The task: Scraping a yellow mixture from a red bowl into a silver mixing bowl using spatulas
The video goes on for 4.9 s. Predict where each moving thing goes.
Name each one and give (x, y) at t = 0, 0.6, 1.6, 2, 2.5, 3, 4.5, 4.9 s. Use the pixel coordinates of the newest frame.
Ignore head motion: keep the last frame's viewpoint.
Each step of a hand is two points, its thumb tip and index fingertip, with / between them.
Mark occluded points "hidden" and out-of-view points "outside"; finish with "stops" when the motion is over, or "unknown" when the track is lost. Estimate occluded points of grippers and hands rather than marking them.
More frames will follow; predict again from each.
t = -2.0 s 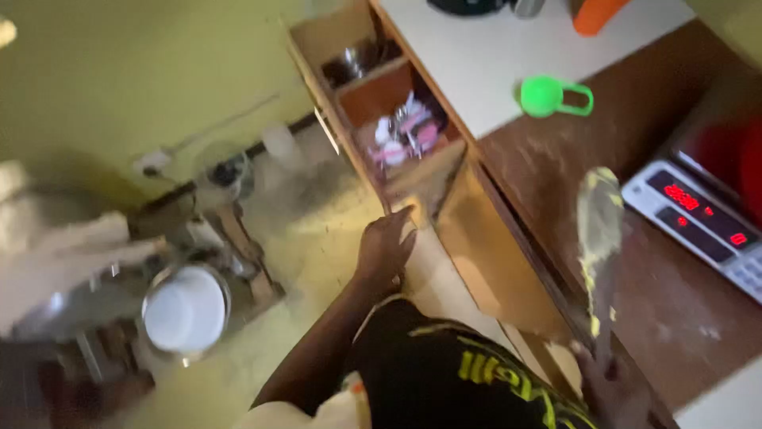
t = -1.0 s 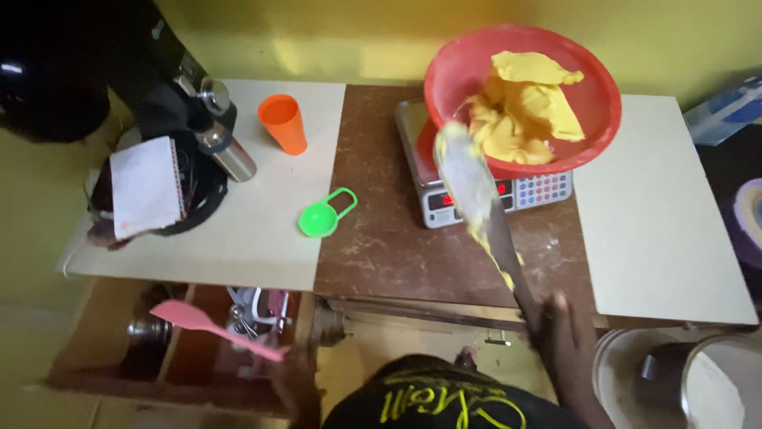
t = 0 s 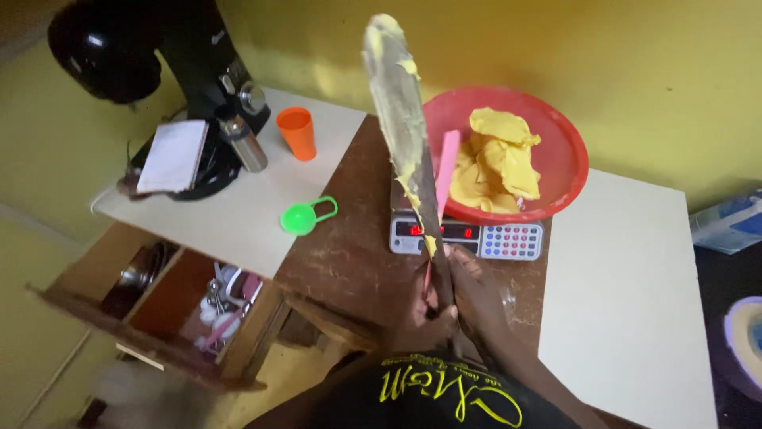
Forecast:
long dark wooden spatula: (426, 214) (394, 209) (395, 204) (402, 208) (396, 207) (389, 210) (372, 215) (363, 217)
pink silicone spatula: (442, 197) (468, 186) (462, 165) (444, 204) (445, 190) (417, 238) (494, 187) (500, 212)
left hand: (451, 312)/(442, 254) (430, 284)/(433, 257) (369, 275)/(367, 276) (357, 275)/(378, 278) (349, 272)/(375, 275) (345, 257)/(361, 280) (340, 275)/(362, 283) (330, 264)/(364, 277)
right hand: (446, 249)/(436, 269) (441, 224)/(437, 250) (491, 219)/(492, 190) (489, 254)/(485, 231) (483, 238)/(480, 218) (469, 282)/(465, 266) (502, 240)/(504, 230) (517, 254)/(513, 271)

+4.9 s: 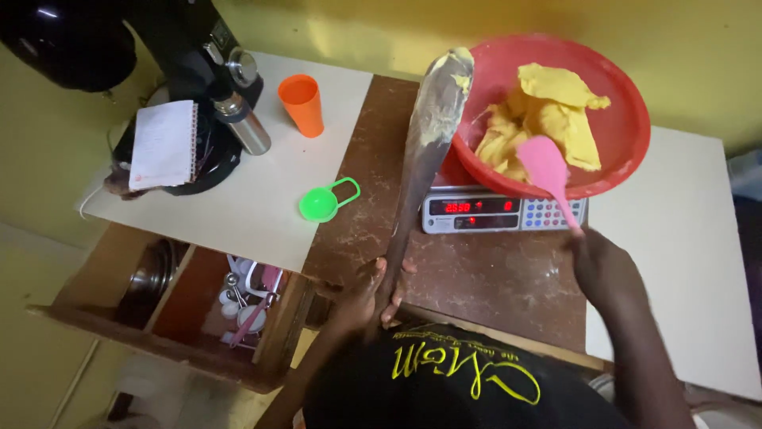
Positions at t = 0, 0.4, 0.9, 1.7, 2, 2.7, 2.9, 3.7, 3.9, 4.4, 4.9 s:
long dark wooden spatula: (408, 205) (410, 198) (428, 201) (409, 185) (429, 183) (443, 196) (439, 193) (425, 181) (435, 188) stops
pink silicone spatula: (554, 185) (491, 240) (465, 222) (490, 179) (491, 173) (451, 243) (509, 190) (439, 260) (481, 194) (476, 211) (439, 246)
left hand: (380, 261)/(413, 269) (379, 251)/(407, 273) (401, 270)/(411, 277) (396, 269)/(379, 244) (402, 271)/(388, 244) (409, 287)/(413, 255) (408, 276)/(416, 261) (395, 276)/(402, 256) (395, 280)/(399, 252) (400, 275)/(390, 254) (400, 272)/(390, 249)
right hand: (578, 231)/(568, 247) (546, 282)/(534, 252) (528, 262)/(518, 232) (530, 220)/(535, 204) (527, 228)/(528, 207) (513, 277)/(498, 250) (554, 239)/(552, 213) (511, 262)/(503, 236) (525, 251)/(524, 219) (529, 264)/(528, 244) (499, 275)/(492, 251)

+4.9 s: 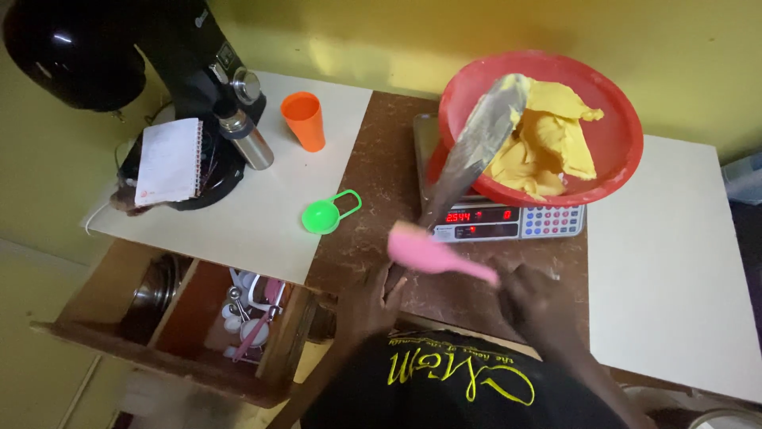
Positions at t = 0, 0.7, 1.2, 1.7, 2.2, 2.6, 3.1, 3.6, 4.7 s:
long dark wooden spatula: (436, 205) (394, 199) (240, 197) (232, 235) (407, 185) (637, 272) (696, 365) (736, 378) outside
pink silicone spatula: (441, 256) (615, 252) (498, 229) (319, 207) (340, 199) stops
red plastic bowl: (542, 129) (542, 129) (542, 129) (542, 129) (542, 129) (542, 129) (541, 123) (566, 232) (684, 343)
left hand: (403, 283)/(392, 260) (381, 274)/(365, 251) (275, 257)/(264, 248) (262, 296)/(256, 303) (411, 269)/(401, 228) (465, 168)/(465, 168) (475, 173)/(478, 163) (464, 280)/(469, 274) (583, 353)/(558, 323)
right hand: (501, 284)/(493, 260) (648, 300)/(636, 310) (513, 283)/(512, 280) (343, 221)/(337, 205) (377, 221)/(371, 228) (612, 317)/(615, 331) (664, 419)/(631, 410) outside outside

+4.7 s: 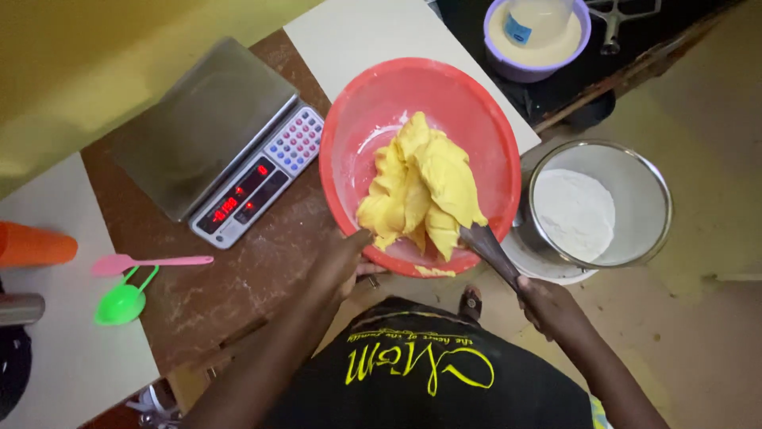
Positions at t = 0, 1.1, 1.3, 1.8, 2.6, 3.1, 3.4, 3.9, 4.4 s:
long dark wooden spatula: (506, 269) (657, 246) (640, 260) (640, 244) (575, 173) (534, 187) (527, 201) (639, 250) (627, 248)
red plastic bowl: (419, 167) (414, 161) (421, 160) (448, 144) (494, 118) (517, 94) (495, 98) (451, 98) (480, 87)
left hand: (375, 233)/(361, 219) (369, 235)/(358, 235) (360, 222)/(364, 223) (385, 204)/(388, 204) (416, 164)/(399, 128) (457, 91)/(451, 69) (403, 88)/(407, 97) (380, 144)/(373, 126) (398, 115)/(390, 103)
right hand: (521, 277)/(520, 307) (672, 266)/(658, 293) (654, 277)/(647, 304) (650, 255)/(644, 283) (595, 172)/(594, 200) (549, 186)/(555, 218) (547, 204)/(549, 232) (645, 267)/(639, 290) (625, 263)/(621, 280)

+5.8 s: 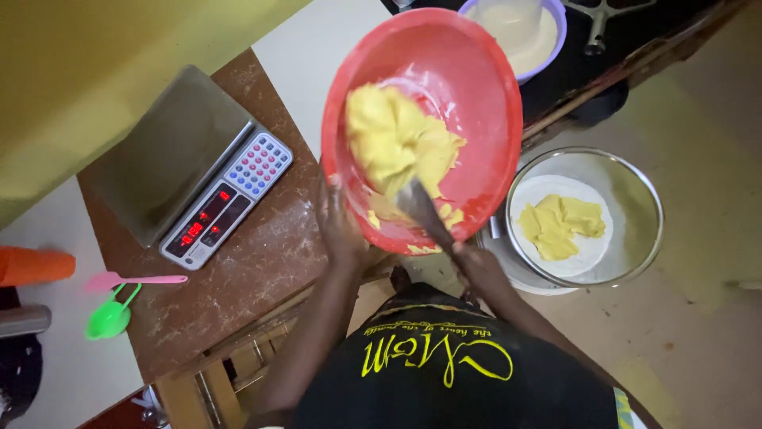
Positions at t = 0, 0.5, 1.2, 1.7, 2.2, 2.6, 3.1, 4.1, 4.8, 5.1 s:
long dark wooden spatula: (441, 235) (573, 277) (608, 254) (606, 158) (560, 150) (593, 133) (507, 206) (611, 287) (573, 244) (548, 182)
red plastic bowl: (421, 131) (381, 126) (392, 116) (433, 128) (408, 130) (419, 129) (402, 112) (374, 119) (402, 126) (430, 139)
left hand: (350, 198)/(337, 169) (308, 205)/(306, 182) (329, 176)/(317, 159) (345, 180)/(341, 119) (340, 177)/(335, 126) (348, 186)/(348, 130) (344, 167)/(339, 132) (303, 164)/(293, 143) (333, 168)/(319, 139) (353, 173)/(347, 130)
right hand: (453, 245)/(458, 277) (582, 301)/(570, 327) (608, 279)/(598, 292) (600, 169)/(632, 171) (558, 162)/(600, 153) (605, 136)/(655, 136) (519, 210)/(527, 210) (603, 305)/(615, 322) (582, 267)/(593, 278) (534, 189)/(562, 191)

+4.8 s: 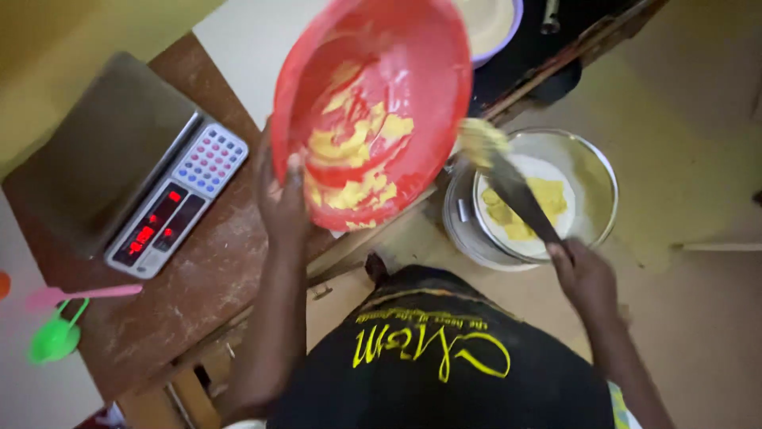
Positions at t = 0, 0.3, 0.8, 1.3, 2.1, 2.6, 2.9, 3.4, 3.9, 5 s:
long dark wooden spatula: (542, 224) (517, 164) (547, 168) (425, 246) (457, 265) (486, 281) stops
pink silicone spatula: (81, 294) (81, 294) (81, 294) (81, 294) (81, 294) (81, 294) (79, 295) (314, 197) (503, 175) (431, 150)
red plastic bowl: (371, 110) (401, 123) (382, 113) (368, 93) (352, 130) (347, 122) (347, 122) (347, 122) (347, 122) (408, 108)
left hand: (300, 156)/(282, 126) (322, 162)/(312, 116) (316, 168)/(307, 125) (295, 152)/(293, 107) (279, 206)/(285, 200) (131, 294)/(126, 292) (163, 288)/(140, 285) (334, 266)/(355, 268) (271, 172)/(268, 172) (332, 148)/(329, 165)
right hand: (551, 247)/(561, 256) (505, 172)/(531, 173) (523, 169)/(558, 183) (439, 248)/(449, 278) unknown

